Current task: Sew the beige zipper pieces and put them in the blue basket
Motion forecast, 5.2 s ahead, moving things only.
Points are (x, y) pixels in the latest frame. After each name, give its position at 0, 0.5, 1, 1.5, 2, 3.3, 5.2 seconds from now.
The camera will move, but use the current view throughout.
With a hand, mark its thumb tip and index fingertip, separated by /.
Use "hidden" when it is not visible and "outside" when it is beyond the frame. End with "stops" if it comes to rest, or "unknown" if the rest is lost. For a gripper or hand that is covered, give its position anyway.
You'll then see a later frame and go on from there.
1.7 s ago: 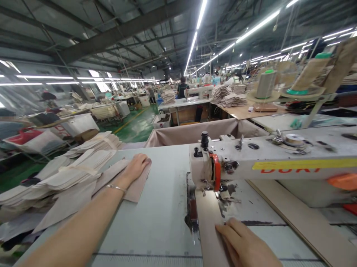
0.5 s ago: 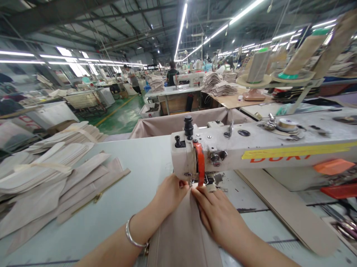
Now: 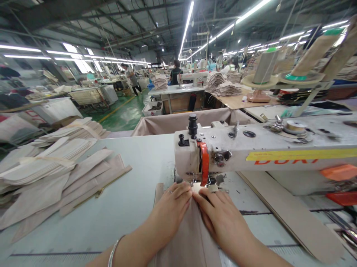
beige zipper piece: (181, 239) (174, 215) (174, 210) (174, 202) (173, 192) (170, 166) hidden
beige rounded strip: (209, 241) (207, 237) (206, 232) (202, 219) (197, 208) (195, 187) hidden
beige rounded strip: (290, 211) (290, 211) (290, 211) (290, 211) (290, 211) (290, 211) (200, 226)
left hand: (190, 203)/(197, 196) (190, 247)/(200, 237) (195, 252)/(201, 245) (191, 246)/(202, 238) (189, 229)/(199, 223) (184, 185)/(191, 189) (189, 207)/(197, 195)
right hand: (204, 208)/(194, 195) (206, 209)/(194, 196) (206, 209)/(195, 196) (204, 210)/(195, 196) (203, 209)/(194, 196) (203, 205)/(194, 190) (217, 232)/(203, 213)

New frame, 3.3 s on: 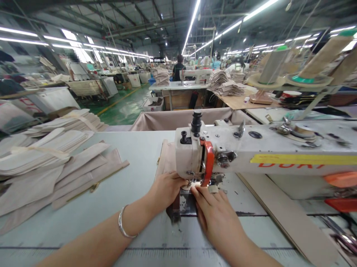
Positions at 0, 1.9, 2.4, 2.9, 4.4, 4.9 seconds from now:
beige zipper piece: (92, 181) (92, 181) (92, 172) (101, 164) (171, 231) (174, 233)
beige rounded strip: (284, 211) (196, 223) hidden hidden (202, 239) (204, 238)
left hand: (182, 183)/(188, 187) (186, 206)/(194, 193) (110, 177)/(118, 172) (88, 170)/(98, 154) (187, 184)/(189, 189) (186, 184)/(186, 189)
right hand: (200, 204)/(192, 188) (212, 231)/(200, 212) unknown

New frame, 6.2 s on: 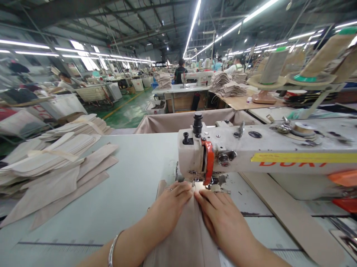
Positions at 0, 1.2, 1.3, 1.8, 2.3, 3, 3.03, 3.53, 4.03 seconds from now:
beige zipper piece: (181, 237) (175, 191) (175, 188) (173, 173) (172, 163) (171, 161) (170, 162) (167, 166) (164, 133)
beige rounded strip: (209, 239) (199, 212) (198, 209) (194, 197) (193, 185) (193, 185) (192, 187) (190, 186) hidden
left hand: (188, 204)/(197, 197) (190, 234)/(200, 229) (189, 231)/(200, 225) (190, 202)/(197, 201) (186, 186)/(193, 189) (185, 182)/(192, 185) (185, 182)/(192, 185) (186, 183)/(190, 184) (180, 184)/(184, 176)
right hand: (205, 209)/(195, 195) (205, 206)/(195, 192) (205, 206)/(195, 191) (204, 205)/(195, 191) (204, 204)/(196, 188) (203, 202)/(195, 188) (203, 202)/(195, 188) (250, 204)/(244, 200) (282, 210)/(289, 195)

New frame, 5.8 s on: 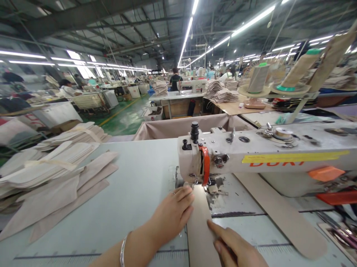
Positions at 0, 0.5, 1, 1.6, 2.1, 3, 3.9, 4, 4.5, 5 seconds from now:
beige zipper piece: (39, 208) (39, 208) (45, 209) (159, 234) (173, 239) (181, 240) (175, 214) (175, 211) (174, 195) (171, 178)
beige rounded strip: (200, 226) hidden hidden (200, 233) (209, 236) (211, 230) (206, 223) (205, 219) (197, 205) (194, 194)

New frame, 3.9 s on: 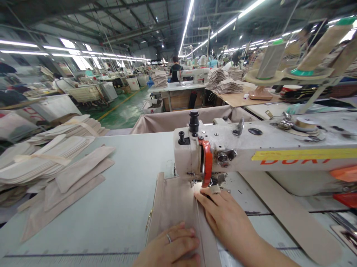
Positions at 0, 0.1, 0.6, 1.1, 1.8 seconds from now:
beige zipper piece: (174, 211) (174, 208) (173, 192) (170, 174) (166, 164)
beige rounded strip: (206, 234) (206, 229) (200, 211) (196, 197) (191, 185)
left hand: (195, 266)/(204, 262) (194, 260)/(200, 256) (187, 228)/(199, 225) (187, 201)/(197, 200) (184, 184)/(190, 186)

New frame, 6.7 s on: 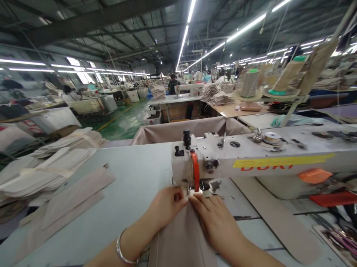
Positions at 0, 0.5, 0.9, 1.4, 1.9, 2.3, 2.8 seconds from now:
beige zipper piece: (176, 241) (175, 241) (175, 243) (177, 245) (173, 226) (172, 219) (173, 205)
beige rounded strip: (205, 243) (206, 244) (206, 247) (207, 247) (205, 242) (203, 238) (199, 222)
left hand: (185, 200)/(185, 201) (185, 195)/(184, 199) (185, 192)/(187, 195) (188, 205)/(194, 201) (194, 262)/(201, 254) outside/(197, 263) (188, 241)/(199, 235)

